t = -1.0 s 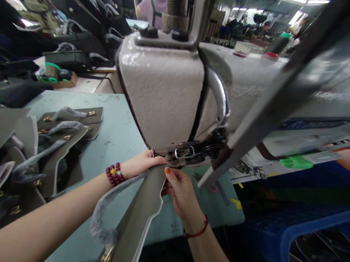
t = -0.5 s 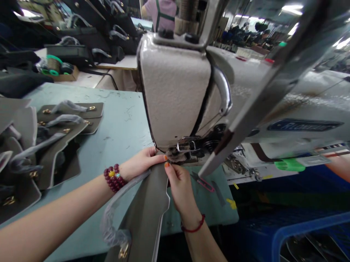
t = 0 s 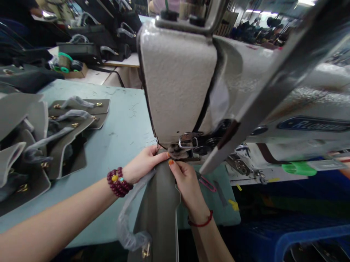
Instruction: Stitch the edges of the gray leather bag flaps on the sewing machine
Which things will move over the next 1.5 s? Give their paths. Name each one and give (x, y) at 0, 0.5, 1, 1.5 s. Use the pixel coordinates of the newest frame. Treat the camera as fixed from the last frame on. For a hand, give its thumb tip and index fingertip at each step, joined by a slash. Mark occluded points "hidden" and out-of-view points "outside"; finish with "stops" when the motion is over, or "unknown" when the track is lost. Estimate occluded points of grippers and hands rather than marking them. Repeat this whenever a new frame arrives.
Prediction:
gray leather bag flap with plastic-wrapped handle: (157, 213) (166, 201) (163, 210) (162, 211)
left hand: (174, 155)/(173, 156) (161, 152)/(166, 149) unknown
right hand: (170, 161)/(173, 175) (173, 164)/(178, 179) (170, 192)/(163, 200) (174, 193)/(170, 208)

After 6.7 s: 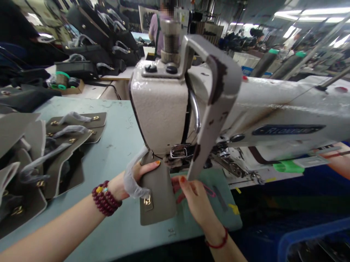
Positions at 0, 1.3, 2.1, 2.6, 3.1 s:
gray leather bag flap with plastic-wrapped handle: (156, 188) (157, 182) (158, 181) (158, 174) (160, 177)
right hand: (180, 176)/(173, 185) (166, 168)/(170, 183) (166, 168)/(171, 183) (166, 172)/(169, 186) (178, 167)/(180, 178)

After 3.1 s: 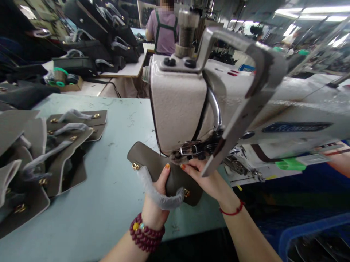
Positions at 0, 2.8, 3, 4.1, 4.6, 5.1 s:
gray leather bag flap with plastic-wrapped handle: (164, 175) (153, 177) (153, 177) (151, 163) (150, 161) (145, 172)
left hand: (170, 164)/(162, 157) (165, 182)/(163, 200) (166, 184)/(164, 201) (165, 163)/(157, 177) (166, 162)/(161, 178) unknown
right hand: (183, 165)/(184, 175) (175, 183)/(172, 196) (176, 180)/(173, 195) (175, 170)/(168, 181) (173, 177)/(167, 189) (181, 178)/(178, 189)

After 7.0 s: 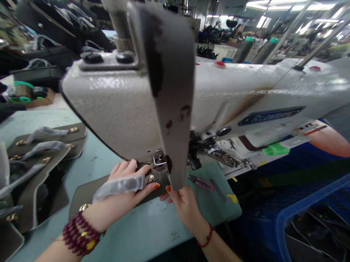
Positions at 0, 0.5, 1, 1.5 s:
gray leather bag flap with plastic-wrapped handle: (120, 191) (118, 189) (120, 184) (124, 174)
left hand: (155, 183)/(148, 175) (155, 175)/(149, 175) unknown
right hand: (167, 185)/(161, 198) (166, 180)/(160, 196) (162, 168)/(156, 187) (162, 170)/(153, 180)

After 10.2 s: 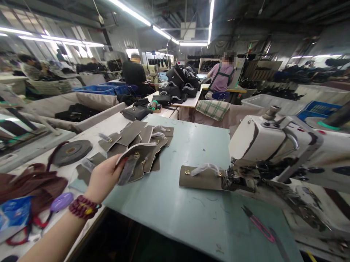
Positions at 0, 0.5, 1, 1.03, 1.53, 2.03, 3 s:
gray leather bag flap with plastic-wrapped handle: (133, 162) outside (202, 190) (201, 189) (210, 163) (211, 169) (210, 172)
left hand: (128, 159)/(130, 159) (210, 251)/(202, 257) (191, 203)/(193, 193) (191, 203)/(193, 193) (210, 168)/(205, 166) (217, 166)/(213, 160) (217, 177)/(211, 178)

